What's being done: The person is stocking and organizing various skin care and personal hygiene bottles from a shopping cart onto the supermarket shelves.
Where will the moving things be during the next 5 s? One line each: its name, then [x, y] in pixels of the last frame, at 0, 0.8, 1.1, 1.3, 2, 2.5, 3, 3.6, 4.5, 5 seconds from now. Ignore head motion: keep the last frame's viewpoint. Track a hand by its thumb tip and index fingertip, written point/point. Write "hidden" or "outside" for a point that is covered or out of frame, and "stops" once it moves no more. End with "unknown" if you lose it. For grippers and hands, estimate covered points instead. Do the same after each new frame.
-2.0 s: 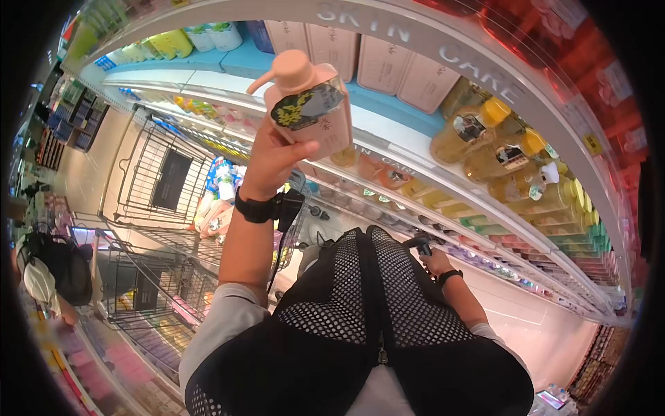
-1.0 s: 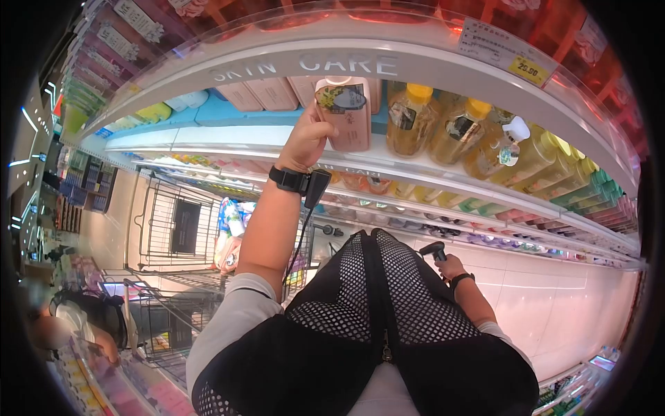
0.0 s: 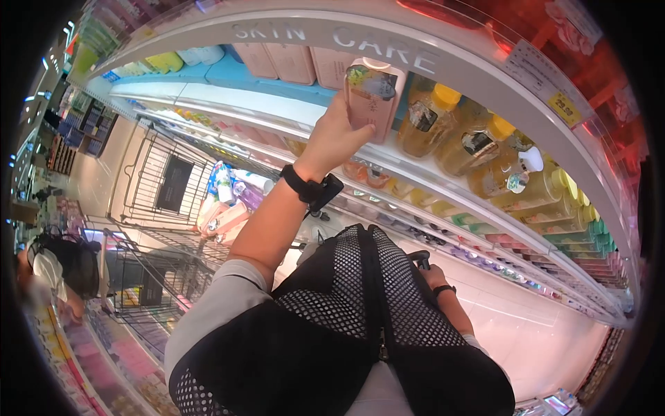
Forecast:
pink pump bottle: hidden [210, 214] [210, 214] [212, 210] [208, 212] [173, 224] [211, 209] [191, 190] [290, 189] [329, 159]
black handheld barcode scanner: [419, 258] hidden hidden hidden [365, 228] [355, 217] [333, 207] [301, 191] [283, 235] [310, 199]
left hand: [370, 124]/[353, 92] [235, 208]/[229, 211] [212, 217]/[208, 221] [208, 215]/[202, 213] [204, 212]/[204, 205] [171, 227]/[169, 221] [198, 215]/[197, 207] [172, 210]/[174, 210] [258, 198]/[290, 196] [317, 218]/[329, 179]
right hand: [419, 267]/[425, 269] [412, 247]/[418, 246] [401, 243]/[408, 241] [394, 245]/[403, 247] [366, 236]/[374, 237] [358, 226]/[365, 226] [393, 232]/[400, 229] [309, 202]/[311, 197] [326, 236]/[301, 209] [352, 224]/[339, 183]

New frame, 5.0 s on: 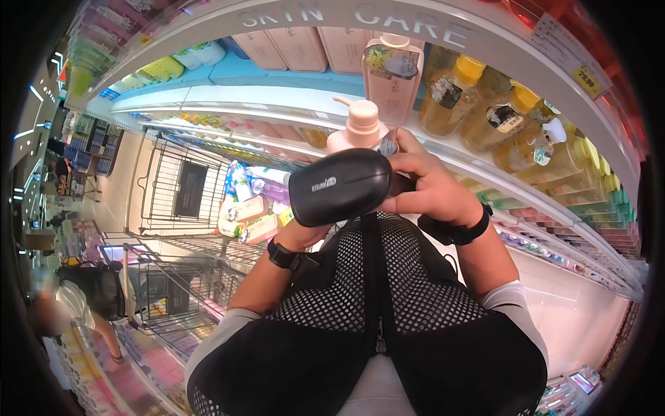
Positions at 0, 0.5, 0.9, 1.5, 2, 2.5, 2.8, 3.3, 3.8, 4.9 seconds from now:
pink pump bottle: [355, 144] [362, 133] [379, 145] [302, 93] [325, 77] [330, 73] [334, 74] [341, 74] [337, 75] [350, 75]
black handheld barcode scanner: [342, 187] [360, 190] [370, 196] [394, 208] [432, 202] [433, 205] [431, 208] [438, 214] [437, 214] [411, 221]
left hand: [350, 207]/[357, 164] [373, 202]/[379, 168] [381, 202]/[388, 177] [322, 121]/[314, 93] [333, 98]/[332, 77] [337, 92]/[328, 67] [344, 94]/[333, 66] [334, 56]/[304, 36] [308, 67]/[308, 55] [259, 218]/[253, 224]
right hand: [389, 209]/[370, 167] [407, 210]/[389, 175] [412, 216]/[397, 179] [429, 230]/[418, 198] [457, 229]/[451, 200] [458, 231]/[453, 204] [455, 233]/[451, 207] [459, 238]/[455, 214] [455, 239]/[452, 220] [416, 230]/[418, 230]

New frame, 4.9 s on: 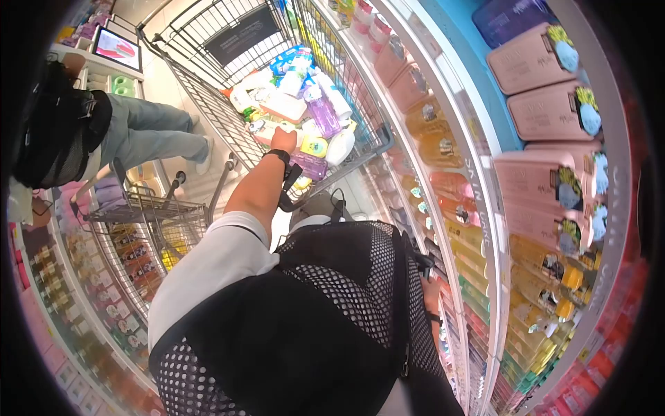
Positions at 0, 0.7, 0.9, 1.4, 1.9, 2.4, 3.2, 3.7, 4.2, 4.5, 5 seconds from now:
pink pump bottle: [283, 106] [288, 109] [286, 108] [282, 82] [489, 60] [528, 117] [524, 123] [530, 131] stops
black handheld barcode scanner: [423, 263] [410, 272] [407, 272] [405, 271] [420, 266] [407, 284] [405, 280] hidden hidden hidden [415, 270]
left hand: [295, 129]/[280, 127] [288, 103]/[272, 113] [282, 99]/[272, 112] [281, 81]/[270, 78] [476, 91]/[481, 33] [517, 127]/[536, 95] [510, 122]/[525, 97] [421, 83]/[422, 71] [281, 137]/[268, 146] [276, 132]/[271, 139] [284, 120]/[276, 123]
right hand: [421, 273]/[421, 274] [405, 281]/[405, 285] [405, 281]/[405, 285] [406, 281]/[406, 286] [418, 277]/[417, 280] [404, 293]/[402, 296] [403, 290]/[401, 292] [399, 288]/[398, 291] [416, 280]/[414, 283] [414, 281]/[413, 286] [413, 275]/[412, 278]

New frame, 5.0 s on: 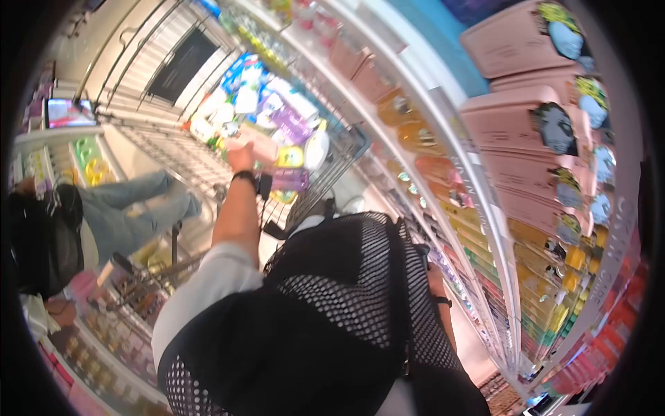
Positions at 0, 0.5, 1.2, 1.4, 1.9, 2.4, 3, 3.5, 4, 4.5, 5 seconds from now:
pink pump bottle: [253, 144] [347, 24] [507, 52] [508, 60] [506, 60] stops
black handheld barcode scanner: [423, 255] [420, 244] [413, 268] [414, 265] [416, 267] [421, 263] hidden hidden [408, 223] [410, 213] hidden
wire shopping cart: [234, 109] [234, 109] [234, 109] [234, 109] [234, 109] [234, 109] [240, 112] [223, 107] [201, 76] [191, 61] [178, 47]
left hand: [255, 132]/[249, 136] [340, 61]/outside [492, 54]/[506, 16] [496, 62]/[509, 31] [486, 73]/[499, 38] [448, 88]/[456, 45] [328, 182]/[336, 165] [307, 171]/[317, 155] [277, 143]/[287, 129] [255, 112]/[251, 113] [233, 85]/[229, 90]
right hand: [422, 260]/[422, 262] [421, 255]/[422, 257] [411, 277]/[410, 278] [412, 275]/[411, 276] [413, 276]/[413, 277] [416, 271]/[416, 273] [424, 252]/[424, 255] [416, 242]/[417, 244] [406, 230]/[409, 232] [411, 222]/[413, 222] [391, 193]/[395, 198]

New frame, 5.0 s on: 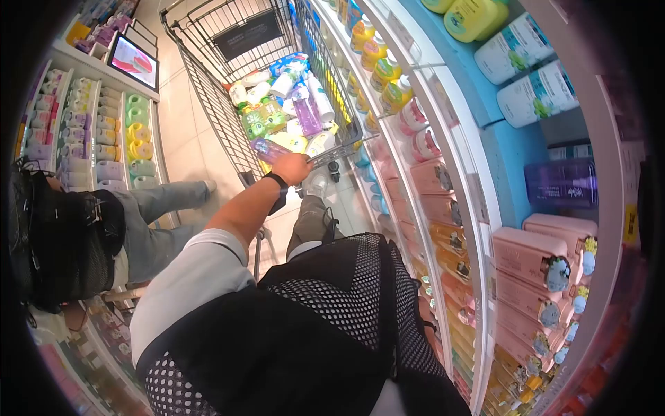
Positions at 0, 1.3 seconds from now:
wire shopping cart: [270, 92] [272, 74]
left hand: [312, 161]/[305, 161] [304, 83]/[301, 86]
right hand: [407, 295]/[409, 298] [386, 266]/[387, 274]

